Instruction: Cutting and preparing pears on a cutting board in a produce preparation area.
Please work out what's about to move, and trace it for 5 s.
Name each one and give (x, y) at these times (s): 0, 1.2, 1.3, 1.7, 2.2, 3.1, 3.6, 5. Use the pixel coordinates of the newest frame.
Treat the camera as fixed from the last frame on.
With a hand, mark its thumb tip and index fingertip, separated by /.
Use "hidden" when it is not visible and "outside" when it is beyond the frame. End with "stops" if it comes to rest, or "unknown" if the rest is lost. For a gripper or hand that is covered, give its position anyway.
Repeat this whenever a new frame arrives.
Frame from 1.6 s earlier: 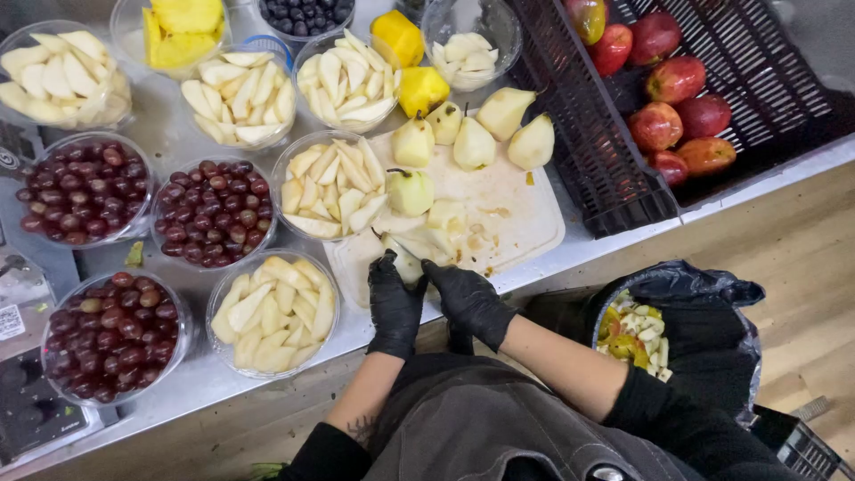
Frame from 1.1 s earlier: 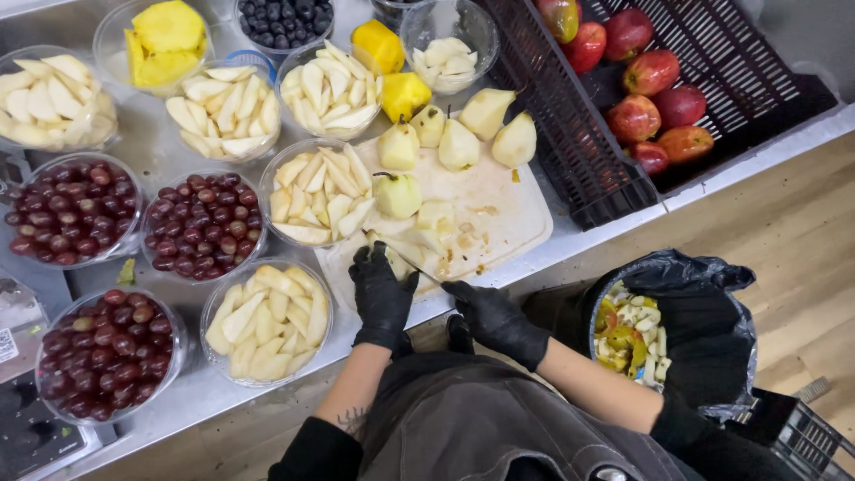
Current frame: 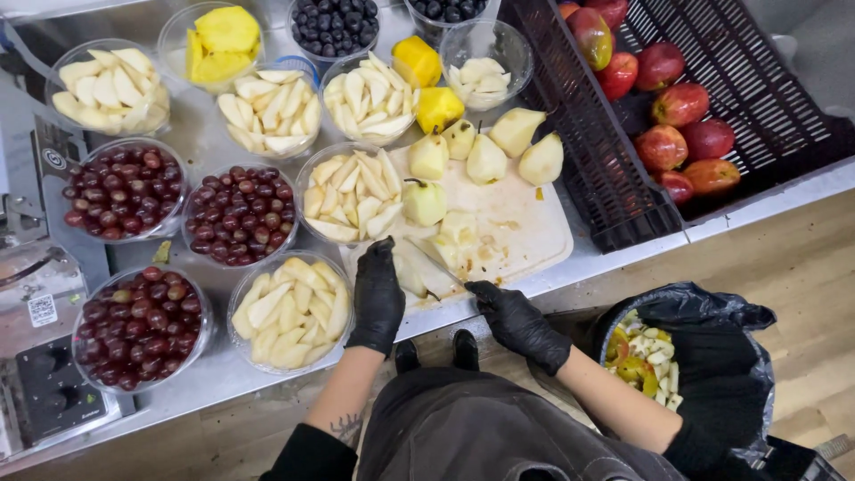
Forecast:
paring knife: (444, 270) (438, 274) (450, 274) (487, 262) (640, 313) (559, 290) (492, 291) (545, 295)
sliced pear piece: (414, 271) (413, 262) (412, 262) (414, 253) (414, 253) (416, 251) (416, 244) (468, 69)
pear core wedge: hidden hidden hidden (418, 285) (488, 315) hidden hidden hidden
left hand: (387, 276)/(391, 242) (426, 291)/(390, 244) (428, 294)/(394, 253) (410, 303)/(406, 280) (484, 324)/(483, 311) (439, 258)/(414, 220) (422, 253)/(417, 227) (483, 42)/(466, 21)
right hand: (486, 307)/(469, 284) (475, 310)/(460, 285) (482, 306)/(464, 283) (512, 296)/(497, 268) (645, 365)/(647, 333) (587, 333)/(579, 310) (526, 324)/(502, 291) (561, 335)/(556, 308)

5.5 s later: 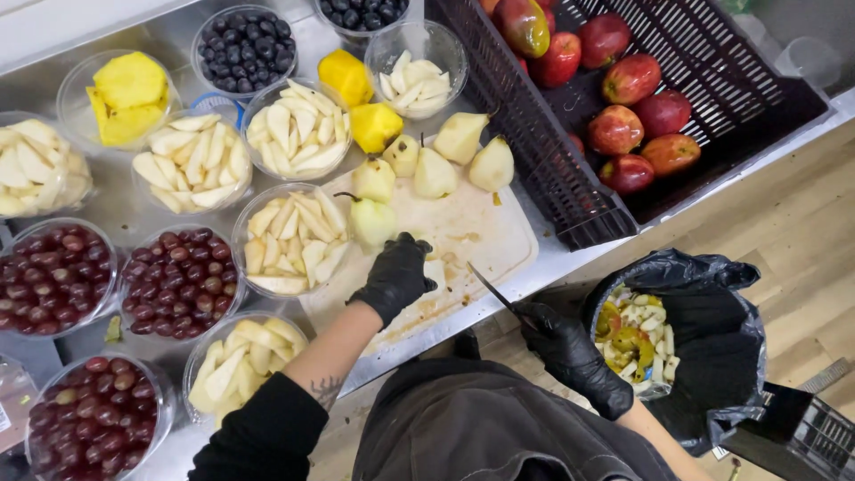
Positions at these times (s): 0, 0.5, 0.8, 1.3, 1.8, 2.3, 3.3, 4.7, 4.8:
paring knife: (502, 298) (490, 318) (469, 312) (450, 334) (478, 365) (671, 395) outside outside outside
peeled pear half with dark spot: (425, 274) (423, 279) (410, 272) (410, 278) (449, 289) (585, 300) outside outside outside
left hand: (430, 287)/(428, 252) (422, 296)/(419, 270) (411, 282)/(404, 263) (381, 276)/(396, 260) (424, 292)/(446, 277) (619, 318)/(627, 305) outside outside outside
right hand: (524, 331)/(514, 311) (514, 350)/(499, 328) (497, 354)/(487, 327) (489, 390)/(475, 358) (497, 418)/(491, 386) (689, 445)/(692, 416) outside outside outside

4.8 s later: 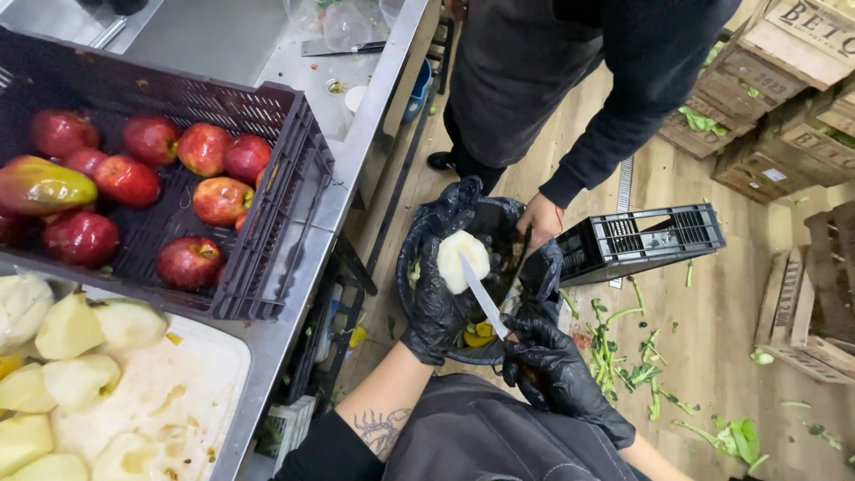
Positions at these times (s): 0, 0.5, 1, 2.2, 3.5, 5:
paring knife: (488, 305) (491, 313) (499, 325) outside outside outside
peeled pear half with dark spot: (462, 261) (467, 270) (456, 283) outside outside outside
left hand: (489, 262)/(473, 219) (450, 260)/(463, 245) (435, 262)/(459, 266) outside outside outside
right hand: (516, 346)/(504, 324) (520, 357)/(511, 343) (522, 363)/(516, 343) outside outside outside

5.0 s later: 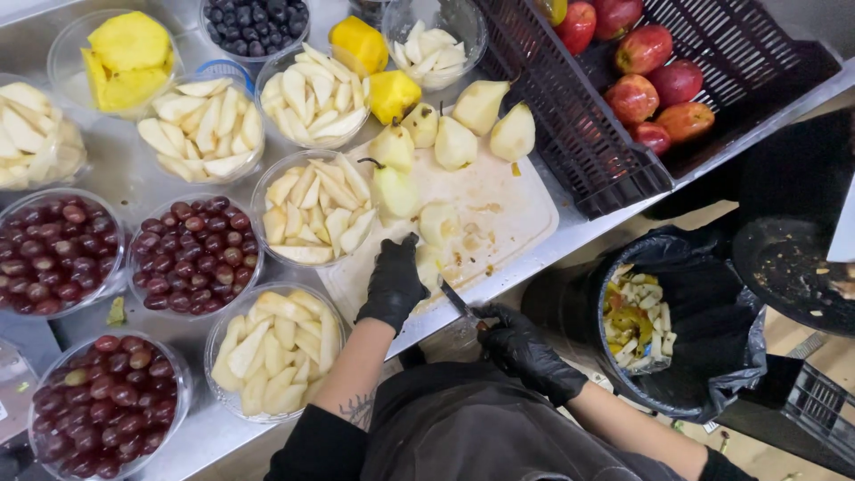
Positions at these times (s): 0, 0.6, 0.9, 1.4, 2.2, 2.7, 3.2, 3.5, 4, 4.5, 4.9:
paring knife: (461, 305) (443, 289) (441, 277) (537, 253) (566, 260) (556, 275) (575, 294) (578, 301) (539, 307) (455, 276) (461, 290)
peeled pear half with dark spot: (425, 265) (422, 265) (408, 265) (398, 81) hidden hidden hidden hidden hidden hidden hidden
peeled pear half: (440, 223) (440, 223) (440, 223) (440, 223) (440, 223) (440, 223) (440, 223) (440, 223) (430, 269) stops
small pear slices: hidden hidden hidden (421, 229) (419, 229) (404, 230) (430, 49) hidden hidden hidden hidden
left hand: (426, 294)/(413, 242) (439, 284)/(415, 238) (435, 280)/(403, 238) (442, 79)/(392, 56) (443, 254)/(431, 217) (412, 253)/(413, 230) (420, 56)/(392, 15) (453, 220)/(447, 189) (436, 287)/(425, 244) (447, 293)/(414, 253) (436, 288)/(409, 251)
right hand: (479, 331)/(474, 316) (445, 307)/(438, 287) (462, 305)/(448, 284) (556, 305)/(545, 272) (583, 311)/(580, 281) (584, 330)/(575, 293) (593, 346)/(589, 308) (595, 351)/(593, 322) (566, 357)/(559, 325) (482, 318)/(468, 282) (484, 322)/(472, 291)

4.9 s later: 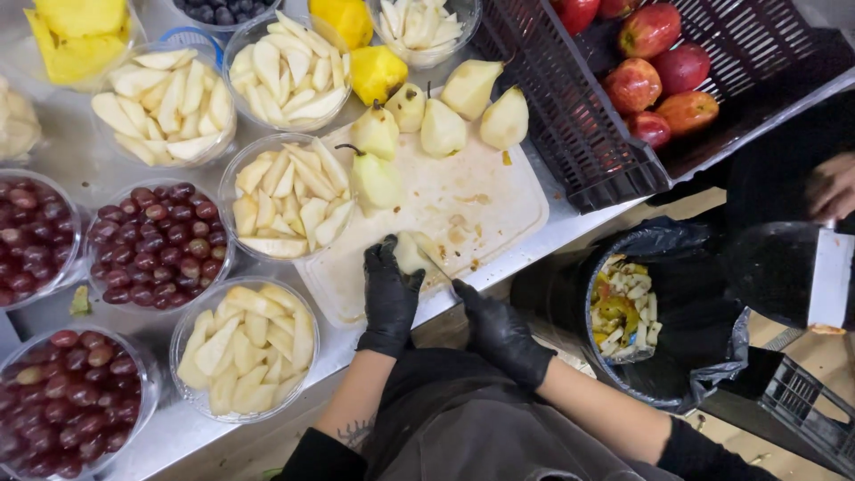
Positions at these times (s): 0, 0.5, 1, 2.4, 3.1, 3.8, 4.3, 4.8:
paring knife: (446, 275) (435, 262) (424, 267) (448, 283) (488, 262) (542, 300) (554, 279) (543, 286)
peeled pear half: (414, 253) (419, 252) (412, 249) (426, 241) (406, 247) outside hidden hidden
left hand: (420, 273)/(392, 235) (419, 272)/(394, 247) (409, 270)/(379, 248) (423, 271)/(407, 233) (416, 261)/(400, 228) outside (406, 53)/(380, 19) (357, 149)/(349, 140)
right hand: (470, 309)/(458, 277) (469, 303)/(452, 274) (457, 303)/(436, 272) (461, 309)/(454, 290) (509, 305)/(500, 277) (552, 338)/(557, 322) (571, 323)/(567, 303) (564, 334)/(558, 316)

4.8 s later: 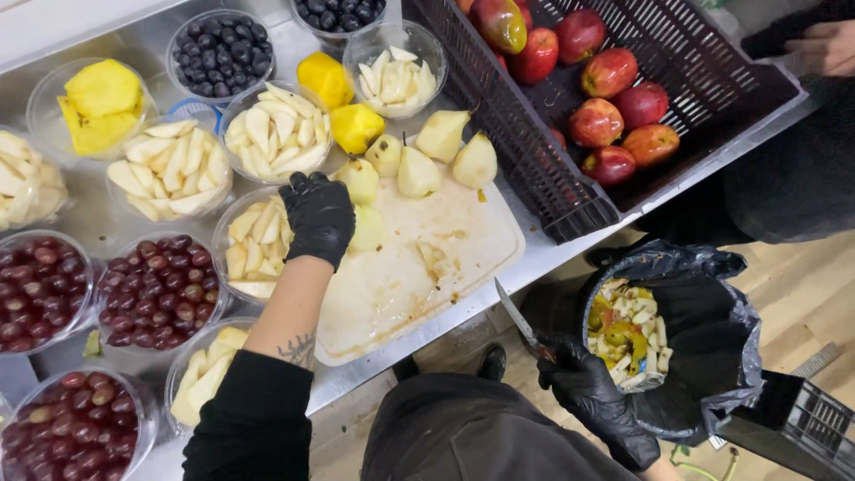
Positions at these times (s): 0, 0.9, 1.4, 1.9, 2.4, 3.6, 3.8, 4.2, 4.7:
paring knife: (521, 322) (494, 302) (468, 309) (606, 364) (807, 337) (616, 262) (629, 253) (648, 242) (626, 240)
pear core scraps: (430, 258) (454, 259) (455, 273) (609, 308) hidden hidden hidden hidden hidden
whole peeled pear: (418, 174) (418, 174) (418, 174) (418, 174) (418, 174) hidden hidden hidden (435, 197)
left hand: (342, 205)/(337, 197) (453, 277)/(462, 262) (457, 276)/(453, 259) (610, 318)/(606, 301) (708, 331)/(715, 326) (433, 139)/(424, 125) (444, 141)/(432, 128) (429, 132)/(428, 132) (431, 149)/(428, 132)
right hand: (544, 368)/(538, 350) (508, 335)/(505, 315) (468, 324)/(466, 303) (600, 397)/(607, 371) (762, 375)/(790, 362) (604, 305)/(621, 287) (614, 296)/(630, 276) (650, 291)/(657, 271) (637, 287)/(641, 258)

